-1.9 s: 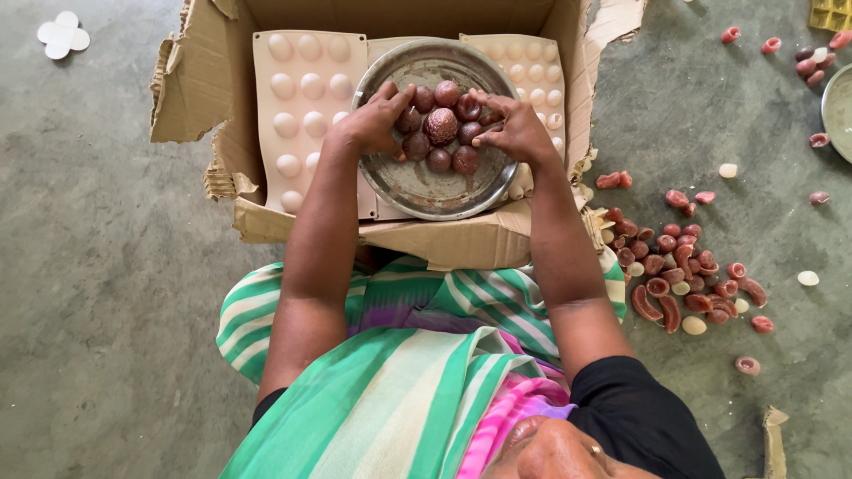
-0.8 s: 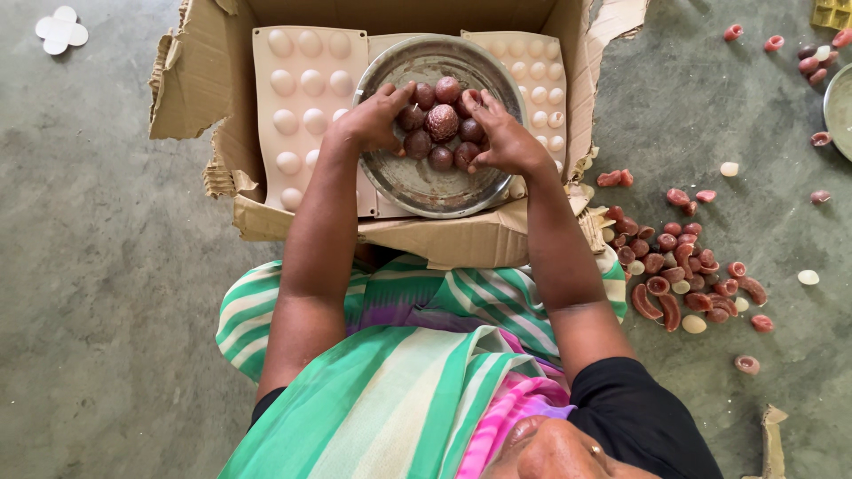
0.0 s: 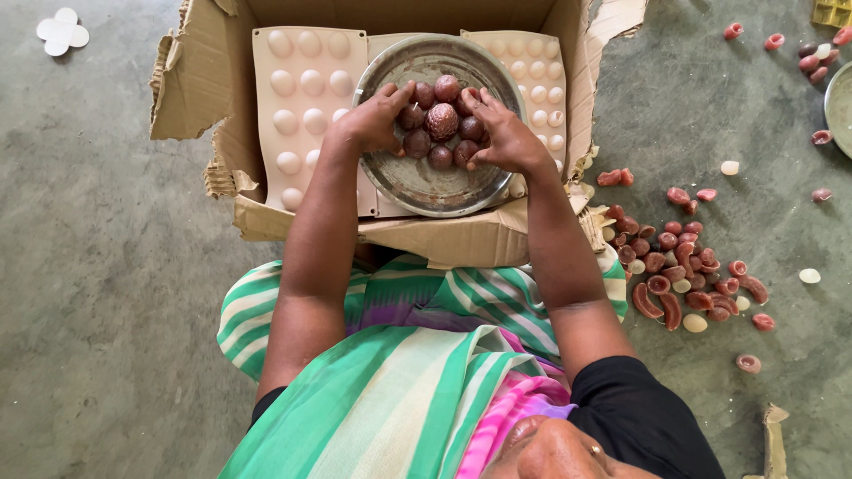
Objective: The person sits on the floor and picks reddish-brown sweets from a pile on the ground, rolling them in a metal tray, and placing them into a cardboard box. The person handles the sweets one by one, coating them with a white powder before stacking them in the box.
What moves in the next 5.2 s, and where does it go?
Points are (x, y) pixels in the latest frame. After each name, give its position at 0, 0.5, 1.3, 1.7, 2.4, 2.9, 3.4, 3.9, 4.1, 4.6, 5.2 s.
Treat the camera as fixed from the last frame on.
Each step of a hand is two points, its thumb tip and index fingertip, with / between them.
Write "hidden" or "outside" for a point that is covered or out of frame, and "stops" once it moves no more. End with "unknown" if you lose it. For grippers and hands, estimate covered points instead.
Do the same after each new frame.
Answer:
left hand: (397, 157)/(413, 81) (397, 156)/(412, 80) (401, 159)/(414, 79) (403, 161)/(414, 79) (400, 161)/(413, 79) (401, 162)/(413, 80) (402, 162)/(413, 81) (400, 163)/(414, 82) (401, 165)/(414, 82) (413, 176)/(411, 79) (413, 173)/(408, 74)
right hand: (472, 171)/(464, 90) (471, 173)/(459, 94) (440, 174)/(447, 88) (454, 168)/(450, 89) (450, 188)/(440, 94) (449, 183)/(423, 104) (478, 183)/(458, 91) (482, 169)/(456, 90) (480, 172)/(465, 85) (469, 166)/(468, 73) (467, 168)/(464, 77)

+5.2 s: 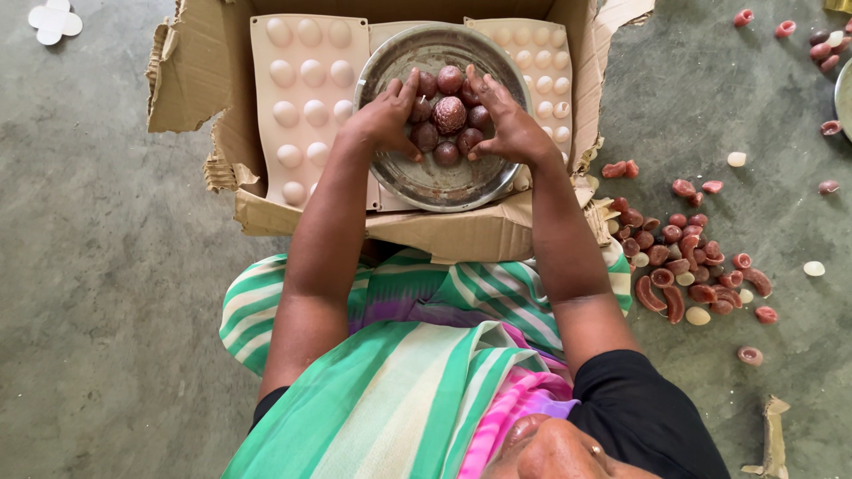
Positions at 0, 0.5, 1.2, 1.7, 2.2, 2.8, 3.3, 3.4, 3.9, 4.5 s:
left hand: (416, 165)/(411, 64) (414, 165)/(410, 69) (413, 163)/(405, 55) (462, 181)/(468, 134) (461, 184)/(468, 138) (459, 188)/(464, 148) (462, 185)/(466, 149) (464, 186)/(467, 149) stops
right hand: (472, 160)/(468, 67) (471, 165)/(467, 72) (471, 166)/(478, 76) (621, 194)/(662, 164) (586, 271)/(606, 253) (654, 250)/(669, 241) (618, 230)/(632, 222) (638, 237)/(656, 226) (670, 264)/(693, 264) (620, 268)/(639, 267)

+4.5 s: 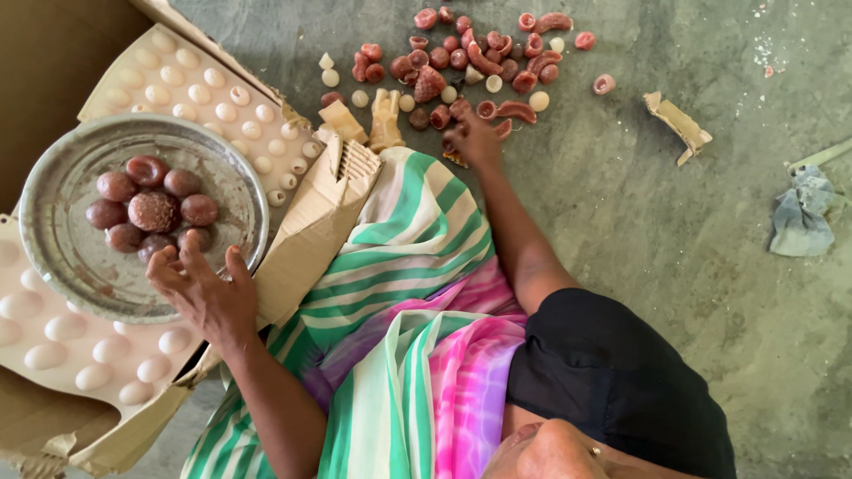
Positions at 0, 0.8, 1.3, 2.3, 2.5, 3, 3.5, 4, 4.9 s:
reddish-brown dome sweet: hidden hidden hidden hidden (128, 268) (137, 243) (171, 127) (226, 180) (202, 200)
reddish-brown dome sweet: hidden hidden hidden hidden hidden (172, 295) (127, 309) (125, 301) (147, 298)
reddish-brown dome sweet: hidden hidden hidden hidden hidden hidden (103, 320) (109, 310) (137, 294)
left hand: (236, 256)/(195, 238) (235, 255)/(200, 241) (233, 256)/(202, 242) (158, 262)/(162, 247) (95, 310)/(120, 265) (128, 295)/(132, 269) (132, 316)/(80, 305) (124, 294)/(90, 288) (132, 293)/(126, 273)
right hand: (449, 132)/(461, 115) (473, 114)/(477, 97) (464, 134)/(476, 103) (226, 122)/(227, 104) (148, 291)/(122, 274) (139, 232)/(112, 218) (168, 153)/(162, 111) (236, 195)/(203, 170) (185, 301)/(109, 296)

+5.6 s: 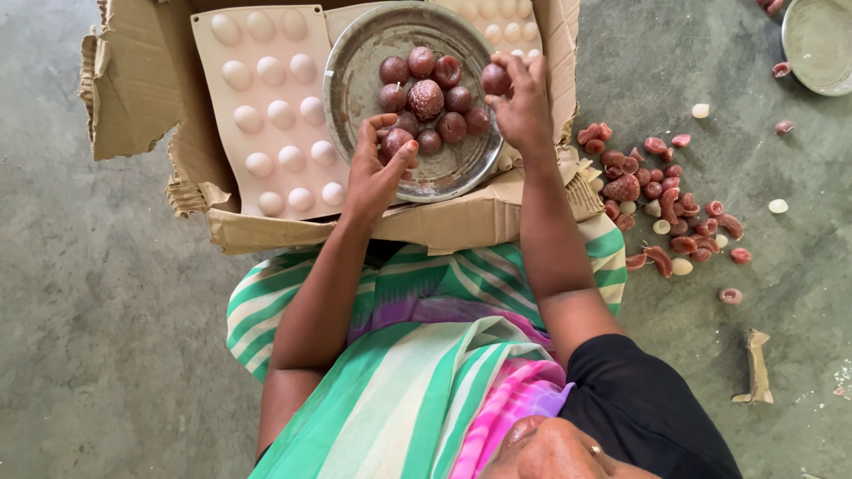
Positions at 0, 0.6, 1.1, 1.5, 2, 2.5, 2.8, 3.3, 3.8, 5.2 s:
reddish-brown dome sweet: (494, 80) (489, 86) (485, 90) stops
reddish-brown dome sweet: (398, 144) (396, 145) (393, 144) (396, 144) (414, 150) (490, 139) (476, 148) (482, 149) stops
left hand: (413, 144)/(397, 119) (413, 145)/(395, 122) (409, 143)/(394, 124) (408, 154)/(393, 122) (428, 170)/(409, 127) (435, 182)/(419, 120) (440, 184)/(426, 127) (445, 185)/(441, 133) (448, 191)/(447, 142) (443, 179)/(447, 148)
right hand: (487, 102)/(496, 59) (504, 92)/(503, 63) (489, 112)/(487, 74) (495, 104)/(482, 76) (445, 137)/(437, 108) (477, 160)/(492, 128) (468, 170)/(490, 131) (475, 164)/(493, 132) (629, 129)/(646, 123) (670, 167)/(674, 166)

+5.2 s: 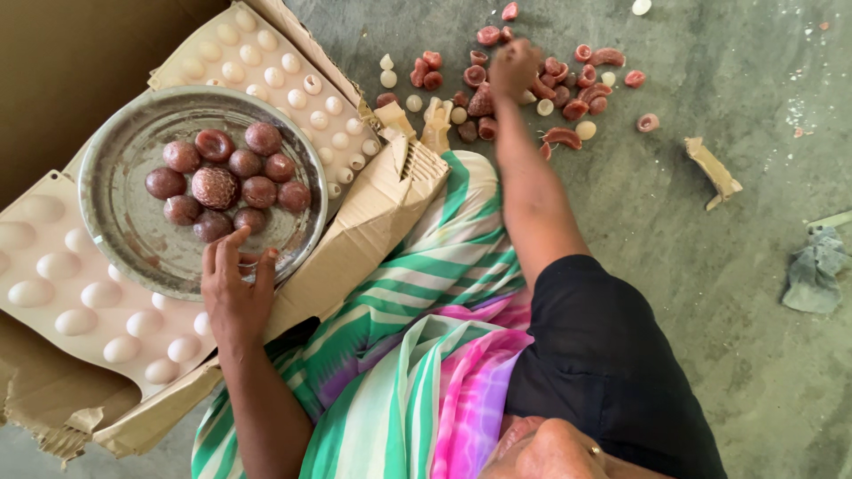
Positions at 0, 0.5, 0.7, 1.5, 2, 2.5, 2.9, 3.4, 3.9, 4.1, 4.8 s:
reddish-brown dome sweet: hidden hidden hidden hidden hidden hidden hidden hidden (252, 221) (237, 224) (243, 249)
pinkish-red dome sweet: hidden hidden hidden hidden (245, 204) (181, 262) (176, 260) stops
left hand: (271, 253)/(248, 228) (272, 252)/(249, 228) (276, 251)/(254, 227) (275, 256)/(256, 233) (202, 265)/(213, 228) (193, 268)/(170, 247) (183, 265)/(167, 248) (185, 264)/(167, 249) (181, 266)/(163, 250) (181, 264)/(162, 250) (186, 259)/(158, 248)
right hand: (505, 47)/(507, 44) (500, 81)/(484, 57) (497, 97)/(487, 81) (521, 110)/(538, 97) (263, 215)/(234, 193) (281, 257)/(255, 223) (272, 258)/(249, 220) (283, 240)/(266, 217) (217, 191)/(218, 212) (233, 241)/(207, 224) (254, 252)/(203, 261)

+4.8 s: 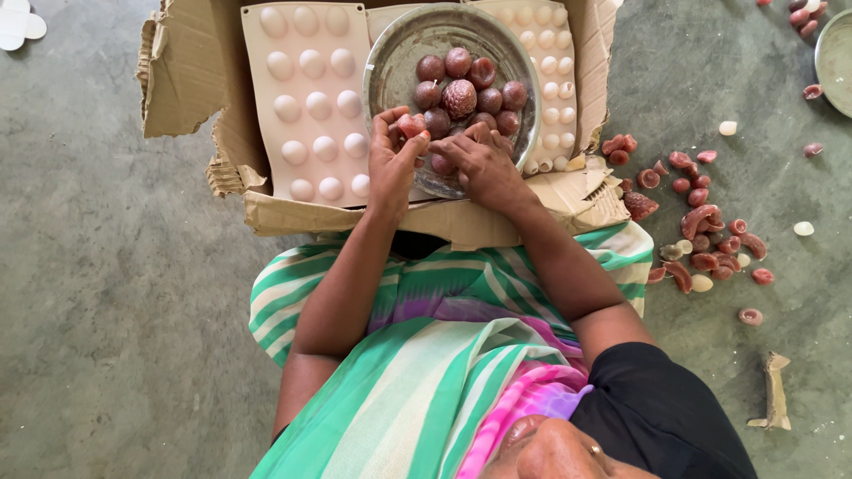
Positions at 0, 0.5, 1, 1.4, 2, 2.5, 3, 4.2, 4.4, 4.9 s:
pinkish-red dome sweet: (411, 126) (436, 137) (427, 159) (425, 156) (427, 151) stops
left hand: (424, 134)/(407, 111) (443, 144)/(432, 119) (417, 137)/(406, 112) (417, 140)/(403, 115) (423, 144)/(411, 119) (426, 145)/(412, 121) (431, 145)/(421, 118) (408, 138)/(400, 117) (413, 141)/(405, 118) (438, 133)/(434, 112)
right hand: (459, 169)/(430, 145) (439, 158)/(440, 123) (430, 173)/(426, 142) (428, 172)/(422, 140) (443, 177)/(443, 128) (471, 174)/(481, 129) (663, 166)/(679, 159) (624, 154)/(623, 144) (589, 157)/(582, 143) (595, 184)/(600, 165)

